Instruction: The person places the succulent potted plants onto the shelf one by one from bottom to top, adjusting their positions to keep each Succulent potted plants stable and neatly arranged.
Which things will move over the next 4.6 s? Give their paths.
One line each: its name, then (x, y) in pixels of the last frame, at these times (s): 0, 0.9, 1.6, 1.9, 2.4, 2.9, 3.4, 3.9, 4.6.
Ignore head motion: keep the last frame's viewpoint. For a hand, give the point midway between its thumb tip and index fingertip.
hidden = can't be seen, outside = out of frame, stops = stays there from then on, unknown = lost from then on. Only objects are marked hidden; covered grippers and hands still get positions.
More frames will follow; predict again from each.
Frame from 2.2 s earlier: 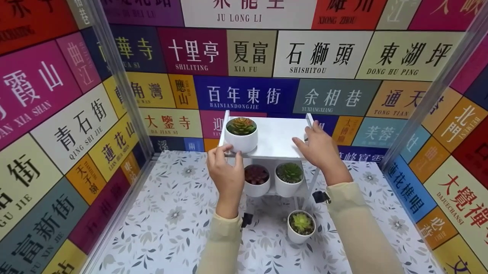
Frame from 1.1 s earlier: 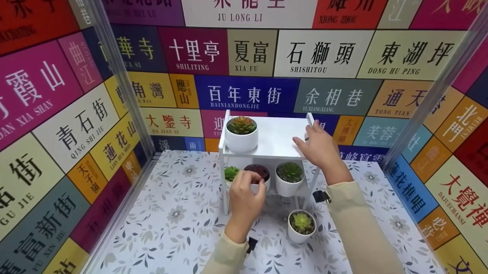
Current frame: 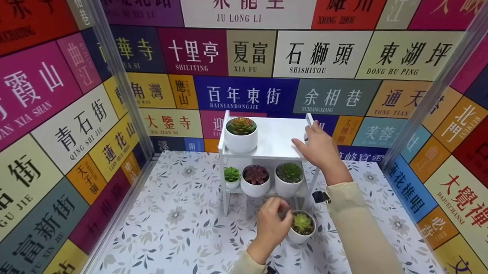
left hand: (293, 206) (294, 214) (299, 215) (298, 217) (298, 218) (298, 219) (300, 221) (304, 220) (305, 220)

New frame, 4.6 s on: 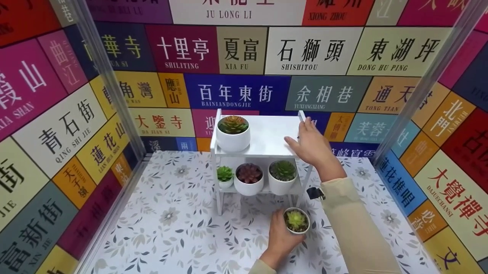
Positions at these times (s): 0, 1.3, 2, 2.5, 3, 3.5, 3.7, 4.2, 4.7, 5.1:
light green succulent in white pot: (296, 222) (296, 222) (296, 222) (296, 222) (294, 222) (291, 222) (290, 221) (286, 213) (286, 209) (282, 207)
left hand: (299, 217) (299, 218) (299, 217) (299, 218) (299, 218) (296, 219) (295, 218) (292, 211) (291, 205) (288, 202)

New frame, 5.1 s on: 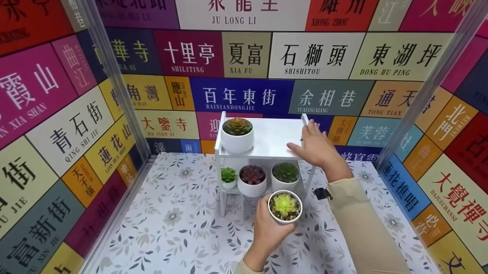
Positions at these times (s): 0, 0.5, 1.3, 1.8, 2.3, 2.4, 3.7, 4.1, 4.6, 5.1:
light green succulent in white pot: (284, 208) (278, 201) (277, 194) (273, 186) (271, 179) (272, 178) (268, 162) (267, 157) (268, 151) (269, 147)
left hand: (290, 204) (284, 197) (283, 190) (277, 182) (277, 175) (277, 174) (273, 157) (271, 153) (272, 147) (273, 143)

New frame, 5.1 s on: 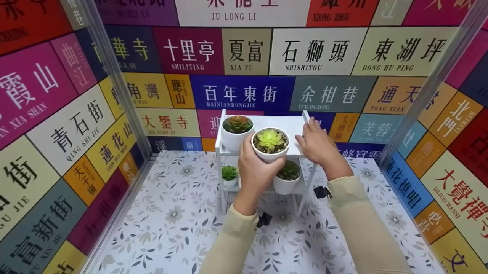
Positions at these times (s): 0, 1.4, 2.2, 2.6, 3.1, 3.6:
light green succulent in white pot: (270, 145) (277, 138) (276, 136) (275, 135) stops

